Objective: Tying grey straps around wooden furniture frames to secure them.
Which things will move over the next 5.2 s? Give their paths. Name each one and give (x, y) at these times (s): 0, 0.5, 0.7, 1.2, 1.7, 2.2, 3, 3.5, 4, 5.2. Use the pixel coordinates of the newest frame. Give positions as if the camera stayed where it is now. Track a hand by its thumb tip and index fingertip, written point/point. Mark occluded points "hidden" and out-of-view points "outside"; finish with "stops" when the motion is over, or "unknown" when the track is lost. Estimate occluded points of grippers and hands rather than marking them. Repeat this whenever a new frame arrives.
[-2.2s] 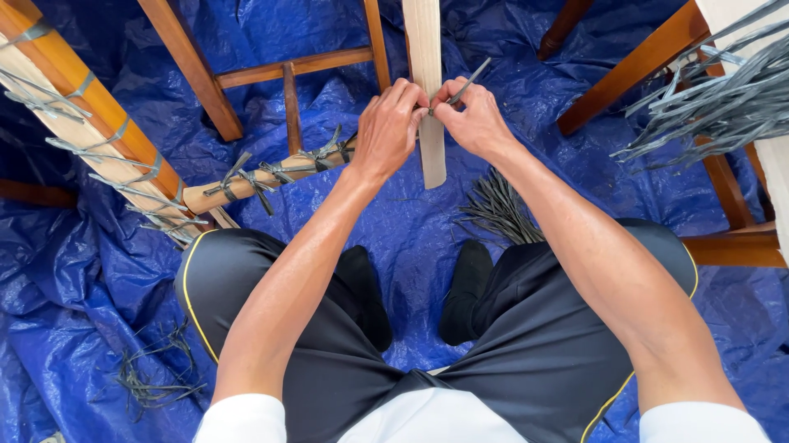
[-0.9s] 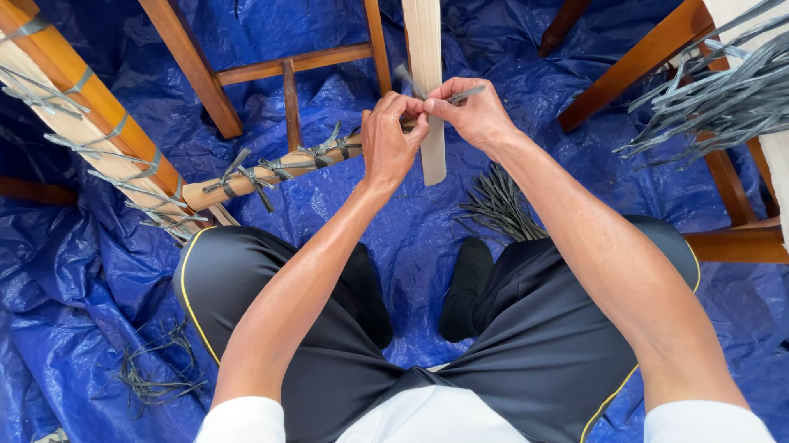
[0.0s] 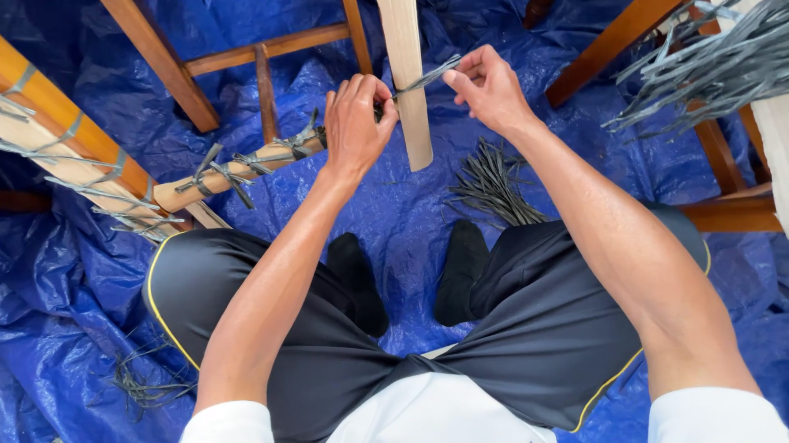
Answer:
grey strap: hidden hidden hidden hidden hidden (546, 139) (437, 35) (442, 50) (439, 69) (426, 67)
left hand: (390, 105)/(383, 101) (394, 105)/(385, 89) (394, 101)/(385, 83) (388, 100)/(379, 80) (385, 102)/(376, 81) (380, 98)/(376, 81) (384, 56)/(397, 12) (381, 56)/(389, 54) (370, 68)/(374, 69) (419, 78)/(413, 76)
right hand: (449, 78)/(459, 75) (510, 168)/(511, 167) (520, 181)/(524, 179) (522, 202)/(523, 195) (531, 189)/(531, 185) (549, 142)/(552, 141) (436, 40)/(420, 35) (454, 40)/(452, 34) (450, 65)/(433, 59) (413, 73)/(409, 60)

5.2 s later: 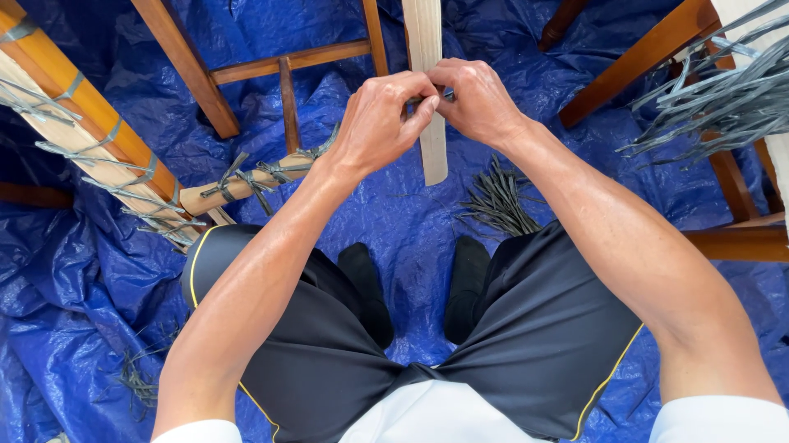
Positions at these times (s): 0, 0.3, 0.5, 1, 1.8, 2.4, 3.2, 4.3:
grey strap: (440, 92) (435, 84) (420, 79) (420, 94) (420, 94) (422, 91) stops
left hand: (433, 103)/(428, 101) (428, 80)/(425, 82) (408, 63)/(414, 67) (413, 95)/(409, 90) (415, 96)/(409, 101) (413, 82)/(421, 101) (382, 77)/(386, 84) (377, 73)/(380, 79)
right hand: (428, 96)/(424, 84) (426, 90)/(425, 83) (423, 86)/(418, 78) (426, 96)/(425, 85) (424, 97)/(428, 87) (428, 94)/(430, 85) (440, 103)/(448, 99) (435, 80)/(441, 79)

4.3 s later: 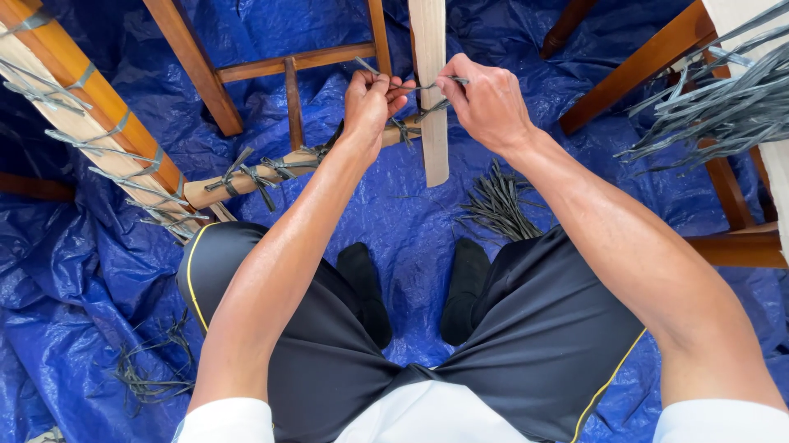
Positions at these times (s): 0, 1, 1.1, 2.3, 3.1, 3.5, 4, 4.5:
grey strap: (425, 86) (425, 63) (426, 62) (424, 84) (422, 77) (418, 73) (422, 73) (428, 78)
left hand: (383, 72)/(386, 78) (424, 72)/(416, 67) (427, 74)/(419, 64) (422, 86)/(419, 77) (419, 77)/(425, 67) (414, 73)/(412, 69) (405, 67)/(403, 67) (404, 66)/(401, 67)
right hand: (441, 79)/(447, 78) (429, 81)/(432, 78) (430, 75)/(432, 76) (434, 84)/(434, 73) (429, 80)/(440, 73) (428, 82)/(435, 74) (438, 85)/(443, 76) (446, 88)/(451, 81)

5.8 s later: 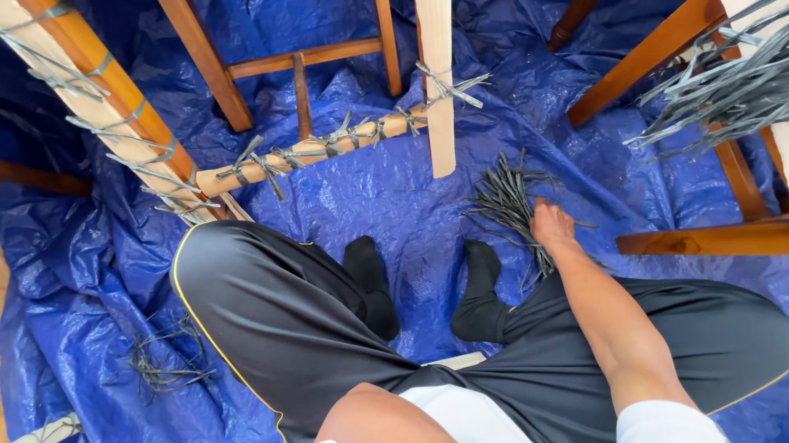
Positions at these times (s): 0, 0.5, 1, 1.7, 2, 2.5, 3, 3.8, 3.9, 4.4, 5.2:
grey strap: hidden hidden (531, 142) (462, 57) (465, 50) (474, 65) (433, 35) (429, 48) (424, 49) (426, 61) (422, 62)
right hand: (535, 217)/(540, 204) (530, 206)/(536, 199) (528, 143)/(532, 145) (461, 56)/(451, 53) (466, 50)/(456, 44) (475, 62)/(456, 53) (442, 55)/(445, 48) (431, 66)/(437, 64) (430, 65)/(433, 62) (432, 66)/(436, 61) (436, 69)/(442, 65)

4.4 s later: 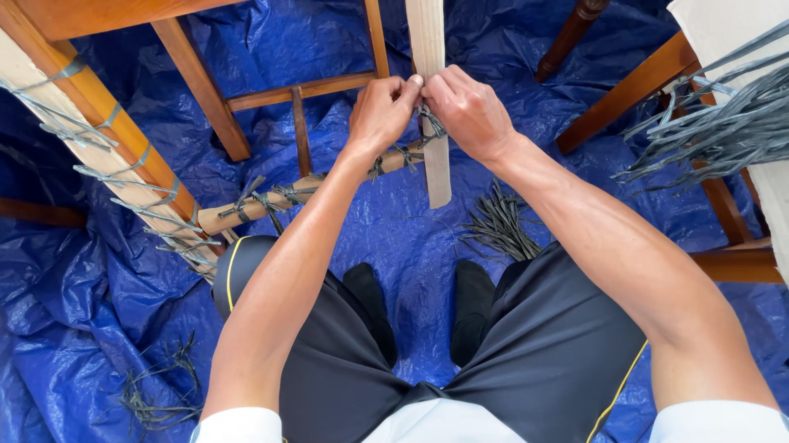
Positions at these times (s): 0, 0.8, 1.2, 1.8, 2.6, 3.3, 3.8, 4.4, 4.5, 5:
grey strap: (422, 91) (418, 93) (423, 91) (424, 86) (413, 77) (423, 70) stops
left hand: (416, 82)/(409, 100) (408, 85)/(403, 94) (400, 84)/(395, 90) (398, 80)/(390, 86) (407, 89)/(400, 90) (413, 86)/(411, 76) (421, 89)/(417, 80) stops
right hand: (428, 98)/(431, 94) (432, 101)/(438, 97) (448, 100)/(452, 99) (453, 95)/(454, 93) (419, 80)/(420, 79) (423, 74)/(428, 74) (428, 66)/(434, 67) stops

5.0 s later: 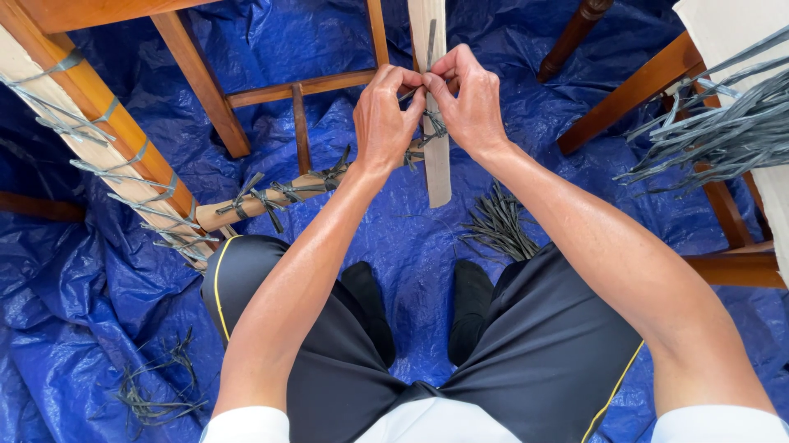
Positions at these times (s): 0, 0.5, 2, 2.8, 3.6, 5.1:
grey strap: (428, 71) (423, 70) (423, 81) (418, 78) (430, 85) (464, 139)
left hand: (424, 90)/(419, 84) (420, 90)/(414, 82) (420, 96)/(412, 89) (420, 100)/(415, 94) (409, 103)/(404, 104) outside
right hand: (426, 72)/(437, 74) (427, 81)/(432, 75) (433, 86)/(434, 87) (423, 81)/(427, 83) (440, 70)/(454, 76) (492, 299)/(506, 289)

